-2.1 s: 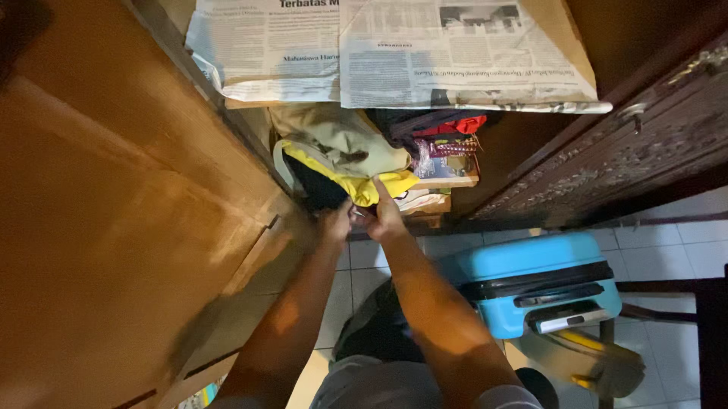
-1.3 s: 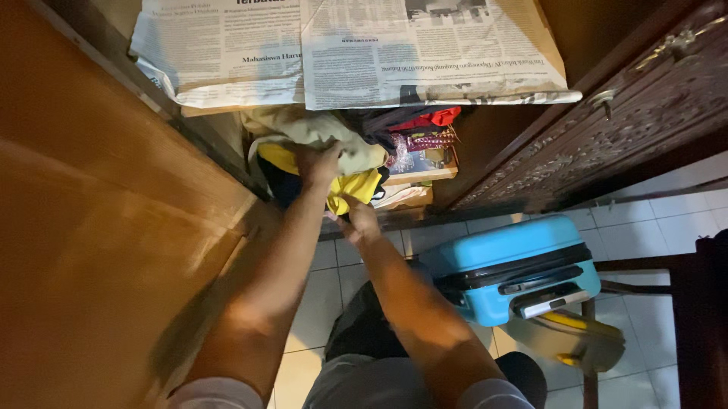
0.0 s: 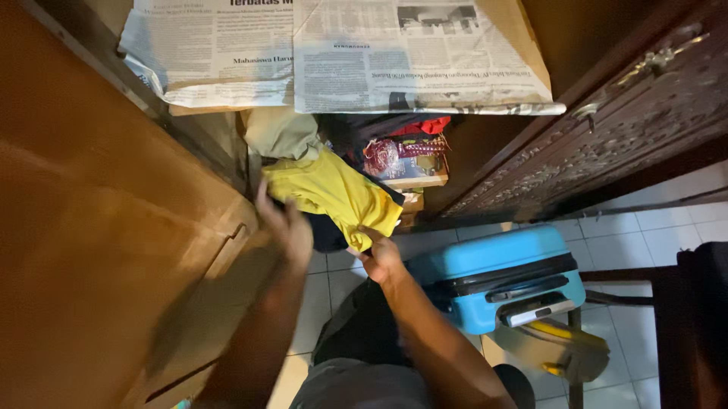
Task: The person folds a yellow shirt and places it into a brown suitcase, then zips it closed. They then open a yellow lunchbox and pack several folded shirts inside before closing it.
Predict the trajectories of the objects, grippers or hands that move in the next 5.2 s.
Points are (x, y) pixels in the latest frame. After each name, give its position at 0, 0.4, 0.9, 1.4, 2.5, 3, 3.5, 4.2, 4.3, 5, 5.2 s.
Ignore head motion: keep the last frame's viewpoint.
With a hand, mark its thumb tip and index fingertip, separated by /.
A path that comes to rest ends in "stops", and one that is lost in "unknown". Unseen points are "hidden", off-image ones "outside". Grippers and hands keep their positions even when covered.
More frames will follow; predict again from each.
folded yellow shirt with black garment: (332, 199) (349, 223) (386, 260) (527, 320) outside outside outside outside outside outside outside
left hand: (291, 201)/(269, 184) (327, 217)/(338, 209) (371, 229)/(397, 215) (494, 287)/(530, 281) outside outside outside outside outside outside outside
right hand: (364, 227)/(360, 222) (387, 253)/(379, 249) (417, 313)/(416, 292) outside/(538, 367) outside outside outside outside outside outside outside

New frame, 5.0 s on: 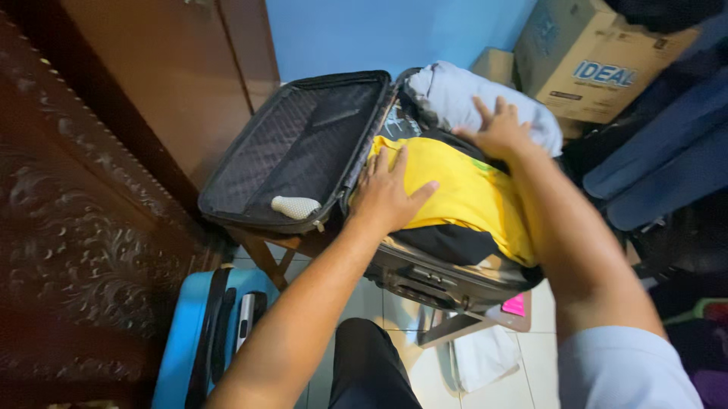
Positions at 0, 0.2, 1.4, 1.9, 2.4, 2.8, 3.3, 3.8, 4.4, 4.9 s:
folded yellow shirt with black garment: (455, 195) (461, 197) (411, 195) (411, 195) (411, 195) (411, 195) (411, 195) (411, 195) hidden hidden
brown fabric suitcase: (398, 182) (398, 182) (398, 182) (398, 182) (398, 182) (369, 191) (372, 182) (403, 113) (442, 173) (431, 171)
left hand: (435, 186)/(402, 143) (437, 187)/(406, 145) (311, 208)/(285, 180) (302, 223)/(279, 200) (280, 252)/(236, 264) (257, 247)/(255, 255) (208, 209)/(213, 211) (285, 141)/(282, 134) (437, 255)/(482, 214) (454, 280)/(469, 231)
right hand: (457, 127)/(478, 93) (470, 128)/(486, 96) (393, 194)/(395, 152) (392, 212)/(398, 170) (371, 222)/(378, 179) (365, 221)/(374, 179) (381, 213)/(389, 174) (383, 210)/(390, 171) (576, 162)/(544, 173) (519, 193)/(533, 189)

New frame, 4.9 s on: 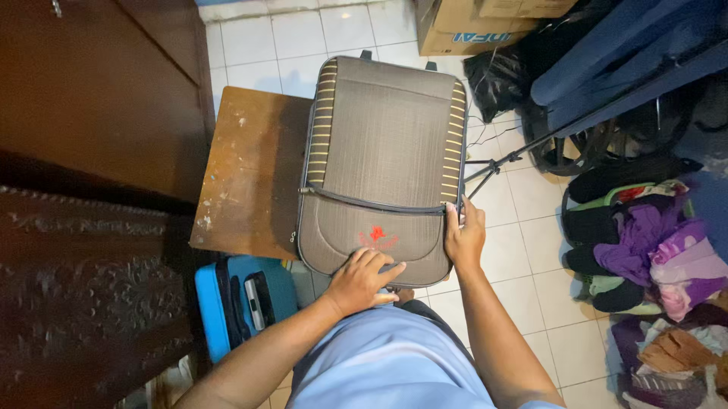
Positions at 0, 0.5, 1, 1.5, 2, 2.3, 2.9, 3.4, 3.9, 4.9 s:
brown fabric suitcase: (383, 170) (383, 167) (383, 161) (384, 162) (385, 163) (384, 164) (388, 164) (396, 162) (390, 162) (384, 166)
left hand: (395, 301)/(403, 266) (292, 237)/(293, 225) (293, 237)/(292, 223) (286, 239)/(289, 233) (301, 271)/(301, 265) (330, 287)/(328, 279) (324, 261)/(321, 256) (363, 233)/(358, 198) (362, 236)/(355, 202) (341, 219)/(292, 186)
right hand: (450, 206)/(464, 195) (458, 211)/(472, 198) (409, 228)/(415, 209) (397, 232)/(404, 214) (395, 232)/(401, 215) (393, 232)/(399, 216) (341, 294)/(339, 281) (349, 277)/(347, 288) (430, 293)/(427, 299) (453, 191)/(457, 186)

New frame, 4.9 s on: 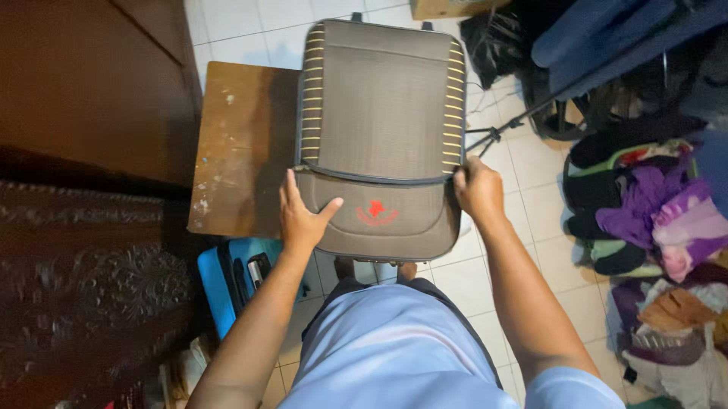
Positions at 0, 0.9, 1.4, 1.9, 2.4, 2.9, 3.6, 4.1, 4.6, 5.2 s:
left hand: (340, 200)/(287, 168) (449, 218)/(452, 175) (454, 211)/(454, 175) (468, 182)/(464, 168) (472, 172)/(468, 170) (468, 175)/(457, 173) (375, 180)/(359, 189) (354, 178)/(339, 187) (370, 175)/(360, 182) (365, 179)/(349, 184)
right hand: (457, 165)/(460, 160) (478, 181)/(478, 183) (468, 185)/(470, 186) (467, 174)/(463, 179) (490, 170)/(481, 171) (470, 171)/(473, 182) (466, 170)/(469, 179) (462, 170)/(465, 178) (385, 188)/(388, 171) (453, 162)/(464, 165)

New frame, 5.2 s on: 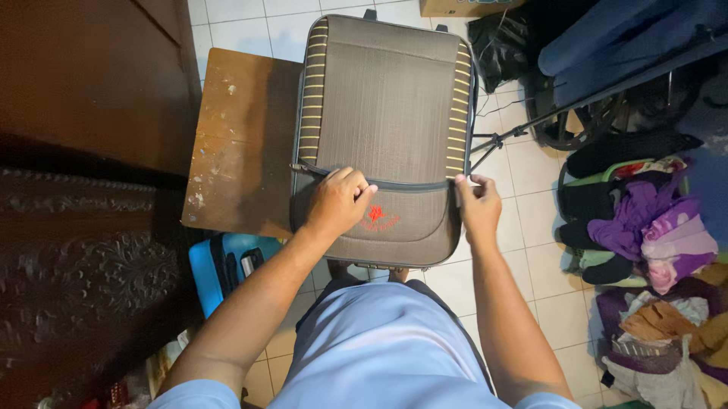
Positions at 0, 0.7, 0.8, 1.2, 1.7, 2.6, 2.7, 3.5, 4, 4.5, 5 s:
brown fabric suitcase: (383, 141) (391, 136) (392, 139) (388, 137) (385, 141) (395, 133) (396, 131) (406, 135) (367, 125) (338, 121) (332, 116)
left hand: (375, 187)/(358, 192) (368, 188)/(354, 193) (350, 185)/(342, 187) (306, 166)/(298, 166) (314, 171)/(304, 169) (411, 266)/(428, 241) (412, 264)/(426, 242) (415, 265)/(427, 247) (318, 256)/(329, 240) (358, 266)/(343, 217) (351, 241)/(341, 209)
right hand: (462, 174)/(472, 177) (458, 174)/(453, 176) (457, 175)/(460, 183) (420, 197)/(431, 179) (413, 203)/(424, 181) (427, 265)/(429, 262) (435, 267)/(438, 268) (489, 178)/(497, 183) (428, 211)/(426, 211) (373, 232)/(381, 230) (372, 233)/(376, 228)

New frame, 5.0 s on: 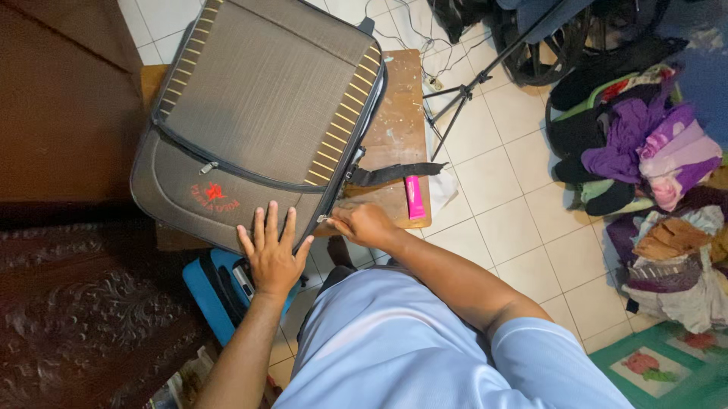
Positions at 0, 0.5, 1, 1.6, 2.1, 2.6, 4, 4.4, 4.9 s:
brown fabric suitcase: (259, 119) (259, 120) (261, 123) (256, 130) (259, 130) (255, 134) (269, 130) (255, 127) (225, 149)
left hand: (310, 237)/(292, 209) (309, 237)/(290, 209) (309, 236)/(282, 206) (287, 186)/(296, 176) (303, 195)/(325, 183) (324, 222)/(307, 185) (288, 247)/(304, 249) (270, 252)/(284, 255) (164, 273)/(172, 275)
right hand: (332, 225)/(338, 219) (383, 184)/(387, 153) (339, 234)/(327, 218) (324, 257)/(311, 236) (336, 266)/(318, 245) (376, 219)/(372, 191) (364, 178)/(364, 177) (382, 114)/(389, 113) (345, 214)/(347, 213)

